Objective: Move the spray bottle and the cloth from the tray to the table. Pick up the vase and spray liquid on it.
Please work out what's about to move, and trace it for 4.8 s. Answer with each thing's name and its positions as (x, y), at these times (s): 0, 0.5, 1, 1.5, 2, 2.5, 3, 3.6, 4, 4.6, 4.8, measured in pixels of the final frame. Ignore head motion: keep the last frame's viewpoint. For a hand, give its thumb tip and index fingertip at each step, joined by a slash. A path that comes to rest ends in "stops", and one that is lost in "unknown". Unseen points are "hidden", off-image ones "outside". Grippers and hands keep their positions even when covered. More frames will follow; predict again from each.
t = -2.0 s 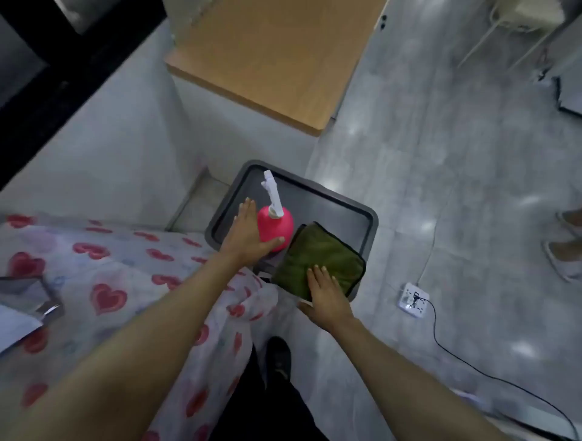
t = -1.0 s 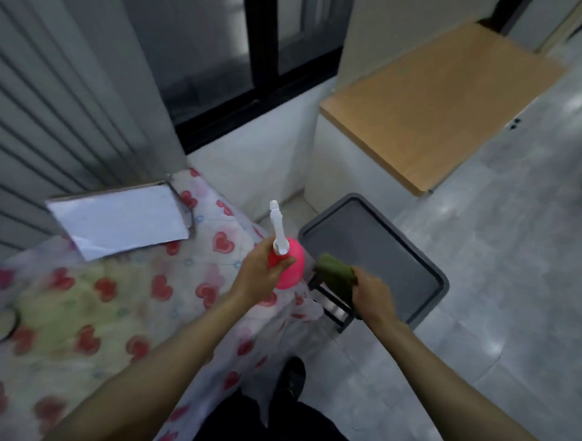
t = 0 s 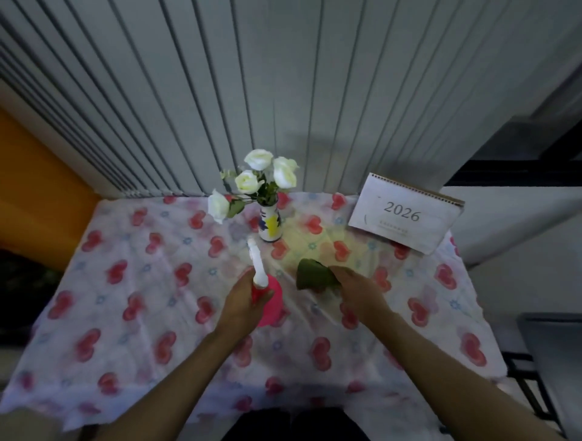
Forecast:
pink spray bottle: (266, 297) (266, 314) (253, 310) (253, 308) (292, 294) (309, 302) (334, 339) (329, 336) (329, 343) (296, 349) (298, 356)
dark green cloth: (317, 276) (324, 304) (324, 294) stops
painted vase with white roses: (269, 221) (269, 221) (269, 221) (270, 216) (270, 222) (265, 205) (262, 187) (266, 188) (251, 194) (264, 181) (261, 180)
left hand: (270, 291)/(265, 283) (267, 316)/(259, 293) (234, 300)/(228, 290) (278, 220)/(264, 205) (268, 195)/(261, 188) (251, 171)/(258, 163) (249, 139)/(258, 139) (257, 147)/(264, 138) (276, 150)/(272, 136) (270, 112)/(238, 114) (266, 113)/(237, 113)
right hand: (339, 288)/(331, 267) (331, 352)/(321, 325) (242, 311)/(255, 270) (257, 282)/(262, 264) (300, 246)/(295, 254) (300, 215)/(300, 242) (317, 235)/(320, 276) (328, 226)/(320, 257) (328, 233)/(319, 255) (278, 228)/(284, 262) (286, 230)/(289, 266)

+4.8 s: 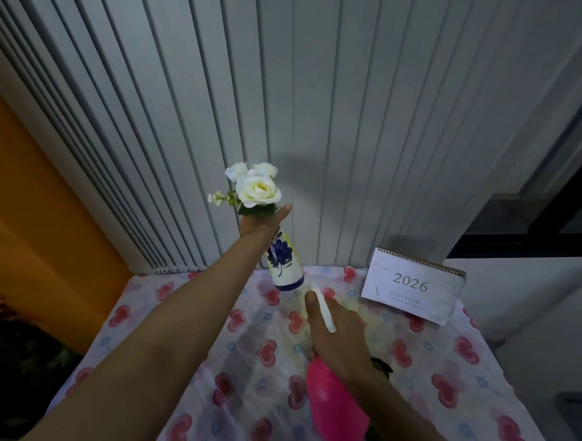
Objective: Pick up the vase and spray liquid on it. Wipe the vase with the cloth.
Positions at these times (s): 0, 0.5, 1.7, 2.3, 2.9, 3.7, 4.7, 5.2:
pink spray bottle: (335, 396) (329, 407) (290, 387) (295, 383) stops
dark green cloth: (379, 371) (379, 371) (379, 371) (347, 366) (324, 257) (318, 233) (324, 238) (327, 213)
painted vase with white roses: (282, 255) (279, 254) (270, 299) (286, 299) (303, 278) (310, 257) (297, 235) (310, 240)
left hand: (290, 203)/(267, 203) (284, 199)/(255, 205) (285, 267)/(278, 259) (291, 259)/(285, 266) (308, 221)/(302, 232) (313, 189)/(311, 214) (305, 171)/(304, 184) (313, 170)/(316, 186)
right hand: (313, 293)/(317, 326) (309, 312)/(311, 335) (281, 403)/(302, 350) (342, 387)/(346, 384) (318, 254)/(323, 236) (320, 215)/(316, 199) (313, 259)/(314, 238) (326, 203)/(318, 199)

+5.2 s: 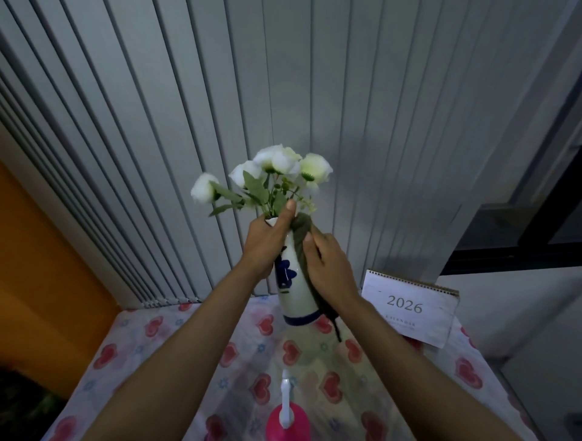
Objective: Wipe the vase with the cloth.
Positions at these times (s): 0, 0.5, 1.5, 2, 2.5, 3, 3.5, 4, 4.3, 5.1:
dark green cloth: (304, 250) (303, 320) (308, 286) (309, 272) (305, 274) (298, 336) (313, 283) (319, 292) (319, 292) (307, 288)
painted vase with white roses: (291, 275) (297, 259) (288, 260) (294, 273) (292, 277) (298, 258) (295, 279) (290, 268) (300, 276) (285, 265)
left hand: (293, 203)/(298, 216) (291, 184)/(303, 199) (281, 196)/(291, 202) (288, 198)/(306, 206) (291, 203)/(306, 212) (272, 185)/(293, 193) (305, 208)/(315, 217) (290, 206)/(298, 207) (305, 208)/(312, 212) (289, 193)/(297, 211)
right hand: (308, 234)/(301, 229) (321, 259)/(311, 258) (298, 306)/(305, 271) (311, 229)/(297, 227) (307, 231)/(298, 221) (323, 273)/(312, 265) (317, 236)/(309, 220) (309, 301)/(318, 271) (320, 220)/(306, 215) (308, 273)/(308, 255)

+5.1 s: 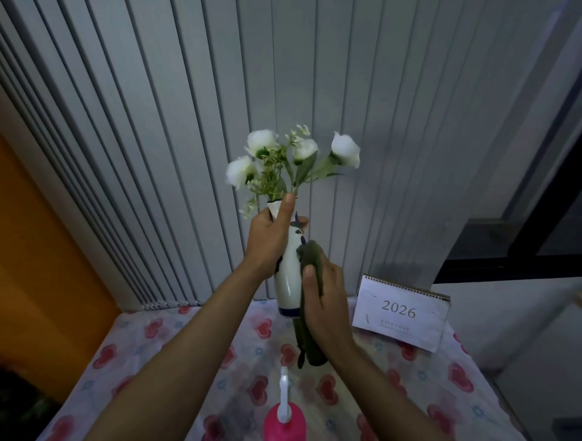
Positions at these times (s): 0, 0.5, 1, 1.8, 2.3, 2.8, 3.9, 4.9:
dark green cloth: (308, 282) (298, 271) (311, 288) (303, 293) (293, 285) (290, 331) (302, 286) (286, 311)
painted vase with white roses: (288, 261) (283, 259) (287, 261) (284, 276) (274, 267) (279, 262) (281, 270) (303, 244)
left hand: (293, 195)/(299, 213) (284, 198)/(294, 207) (279, 198)/(292, 211) (290, 217)/(301, 228) (272, 216)/(281, 217) (279, 205)/(289, 207) (281, 209)/(293, 211) (285, 185)/(297, 201)
right hand: (309, 268)/(309, 253) (296, 275)/(303, 248) (305, 225)/(289, 232) (301, 231)/(296, 221) (286, 293)/(294, 264) (303, 253)/(286, 255) (300, 273)/(294, 264) (327, 262)/(299, 266)

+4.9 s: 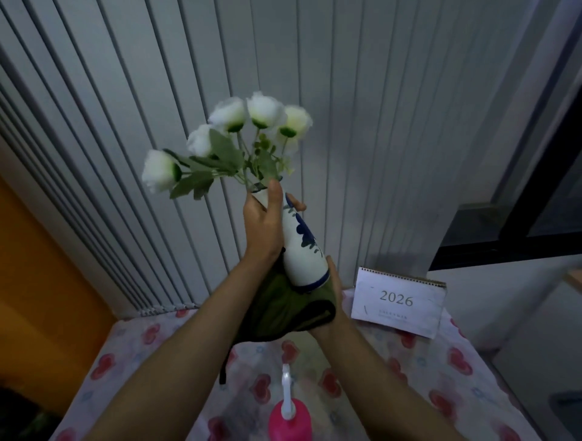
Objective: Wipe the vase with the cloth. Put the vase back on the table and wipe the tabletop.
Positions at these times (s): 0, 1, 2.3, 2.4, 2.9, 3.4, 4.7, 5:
dark green cloth: (284, 309) (319, 327) (286, 350) (277, 355) (342, 341) (308, 366) (369, 408) (354, 416)
painted vase with white roses: (297, 241) (284, 313) stops
left hand: (274, 181)/(288, 197) (281, 279)/(270, 281) (258, 336)/(254, 331) (251, 357)/(247, 348) (258, 380)/(247, 363) (257, 397)/(248, 378) (261, 422)/(253, 414) (303, 420)/(281, 399)
right hand: (323, 257)/(294, 263) (312, 311)/(314, 315) (283, 362)/(280, 340) (276, 370)/(269, 346) (339, 347)/(342, 323) (309, 387)/(303, 354) (369, 417)/(368, 384) (358, 429)/(356, 389)

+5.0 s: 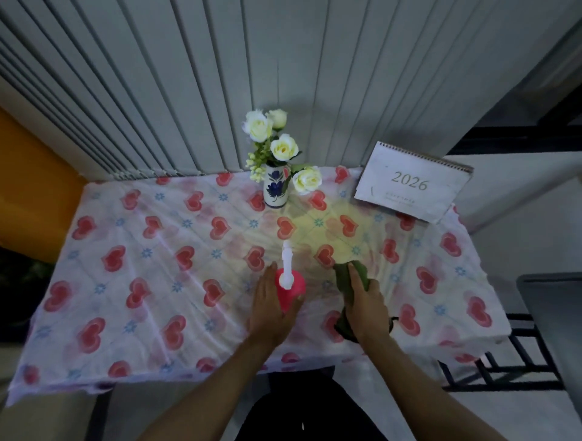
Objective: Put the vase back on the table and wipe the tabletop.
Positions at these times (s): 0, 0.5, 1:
pink spray bottle: (289, 286) (340, 282) (528, 306)
dark green cloth: (348, 287) (406, 291) outside
left hand: (301, 290)/(277, 270) (346, 266)/(338, 276) (557, 294)/(545, 297)
right hand: (351, 297)/(353, 265) (401, 299)/(414, 270) outside

